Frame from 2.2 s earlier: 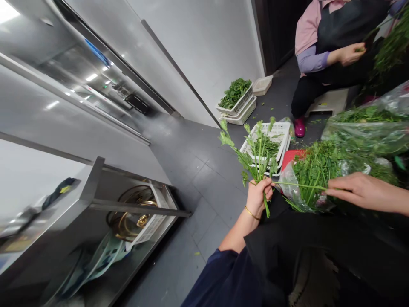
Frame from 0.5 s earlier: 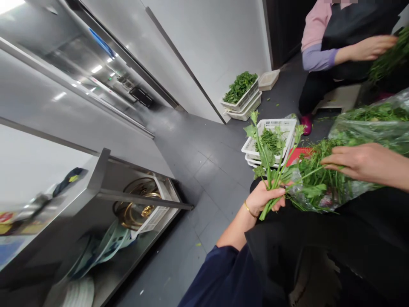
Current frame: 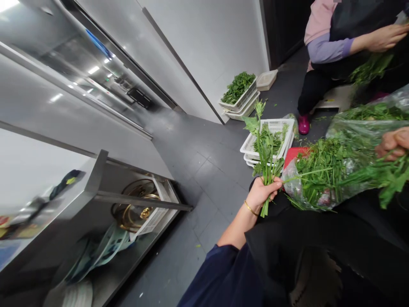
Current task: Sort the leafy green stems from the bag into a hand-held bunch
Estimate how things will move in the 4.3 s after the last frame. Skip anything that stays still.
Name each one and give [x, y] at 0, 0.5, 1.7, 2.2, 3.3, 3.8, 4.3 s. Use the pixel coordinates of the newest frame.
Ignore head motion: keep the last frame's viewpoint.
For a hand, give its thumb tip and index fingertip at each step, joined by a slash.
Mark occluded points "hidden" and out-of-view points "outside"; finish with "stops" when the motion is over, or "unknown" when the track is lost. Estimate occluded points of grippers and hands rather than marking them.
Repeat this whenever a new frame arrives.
small bunch of leafy green stems: [266, 158] [273, 162] [258, 155] [272, 154] [282, 156] [289, 156] [277, 157]
handful of picked leafy shoots: [390, 175] [325, 199] hidden hidden hidden hidden hidden
left hand: [284, 183]/[281, 185] [292, 186]/[289, 187] [275, 178]/[276, 178] [292, 180]/[288, 182] [299, 195]/[298, 188] [300, 185]/[302, 184] [292, 179]/[290, 183]
right hand: [378, 143]/[376, 152] [318, 183]/[329, 189] [279, 159]/[274, 159] [305, 175]/[306, 175] [320, 167]/[316, 164] [341, 165]/[335, 165] [338, 171]/[338, 174]

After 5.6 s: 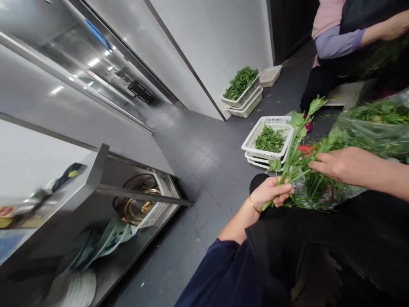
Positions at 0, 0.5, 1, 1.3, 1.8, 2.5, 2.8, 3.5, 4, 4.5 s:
small bunch of leafy green stems: [291, 153] [281, 156] [277, 162] [272, 154] [271, 151] [257, 150] [280, 142] [288, 140] [268, 151] [275, 147]
handful of picked leafy shoots: hidden hidden [389, 198] [361, 201] [324, 204] [348, 194] [360, 181] [347, 209] [386, 183] [375, 196]
left hand: [294, 187]/[292, 193] [293, 185]/[287, 185] [291, 181]/[289, 181] [290, 177]/[285, 179] [295, 184]/[288, 186] [286, 180]/[291, 186] [300, 187]/[294, 192] [312, 204]/[308, 203] [299, 193]/[295, 197] [298, 191]/[297, 196]
right hand: [324, 163]/[312, 167] [315, 188]/[331, 193] [352, 168]/[360, 175] [292, 193]/[295, 197] [295, 178]/[291, 172] [322, 167]/[322, 166] [333, 173]/[334, 154] [323, 191]/[322, 198] [366, 145]/[364, 149] [347, 166]/[350, 180]

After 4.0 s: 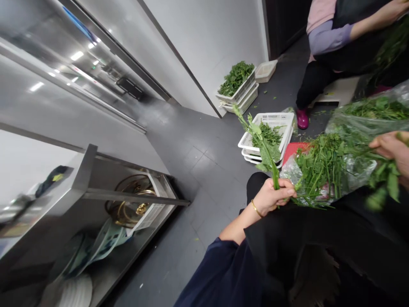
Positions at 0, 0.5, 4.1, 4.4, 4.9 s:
small bunch of leafy green stems: [265, 149] [273, 145] [301, 182] hidden hidden
handful of picked leafy shoots: [385, 179] [376, 194] hidden [374, 178] [325, 197]
left hand: [299, 193]/[294, 196] [297, 190]/[296, 195] [295, 190]/[299, 196] [300, 185]/[301, 191] [303, 198]/[296, 201]
right hand: [366, 141]/[363, 145] [348, 164]/[350, 177] unknown

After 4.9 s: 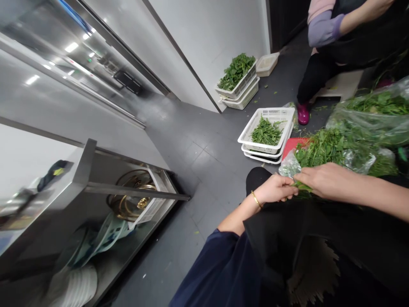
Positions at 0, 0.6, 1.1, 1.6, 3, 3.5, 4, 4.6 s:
handful of picked leafy shoots: [323, 193] [344, 193] [343, 195] [348, 201] [337, 102] hidden hidden hidden
clear plastic bag: [332, 162] [332, 162] [332, 162] [332, 162] [332, 162] [332, 162] [321, 178] [330, 177]
left hand: [301, 193]/[294, 196] [293, 180]/[291, 193] [296, 177]/[285, 186] [304, 188]/[298, 187] [300, 195]/[300, 195] [288, 190]/[285, 175] [290, 196]/[292, 194] [293, 188]/[288, 183]
right hand: [310, 180]/[303, 181] [304, 186]/[313, 189] [306, 192]/[313, 191] [308, 196]/[316, 197] [337, 80]/[334, 87] [295, 127]/[294, 122] [317, 209]/[326, 212] [322, 180]/[332, 185]

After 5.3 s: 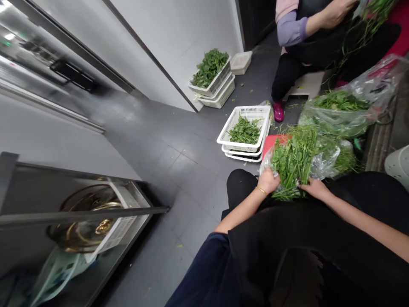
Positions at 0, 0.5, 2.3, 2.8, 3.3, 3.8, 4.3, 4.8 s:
large bunch of leafy green stems: [294, 159] [290, 157] [290, 157] [274, 138] [276, 122] [252, 122] [243, 134] [284, 154]
clear plastic bag: [313, 168] [314, 163] [314, 163] [314, 163] [314, 163] [305, 164] [318, 160] [318, 160]
left hand: [279, 178]/[274, 173] [284, 175]/[283, 179] [288, 180]/[278, 181] [279, 162]/[279, 161] [281, 151]/[288, 149] [262, 145]/[264, 136] [259, 169]/[265, 151] [285, 206]/[297, 196]
right hand: [298, 181]/[300, 183] [287, 173]/[286, 173] [281, 172]/[278, 171] [272, 189]/[267, 174] [279, 177]/[273, 173] [280, 189]/[275, 186] [306, 164]/[299, 144] unknown

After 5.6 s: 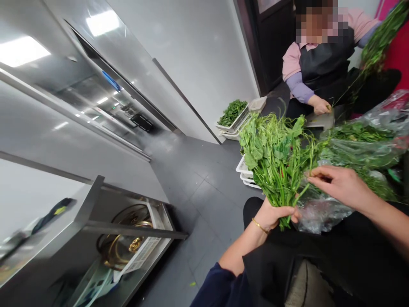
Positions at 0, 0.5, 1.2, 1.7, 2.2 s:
left hand: [297, 211]/[297, 204] [300, 206]/[292, 208] [299, 204]/[292, 208] [281, 203]/[280, 204] [285, 188]/[287, 189]
right hand: [307, 180]/[308, 181] [304, 179]/[313, 187] [292, 187]/[299, 191] unknown

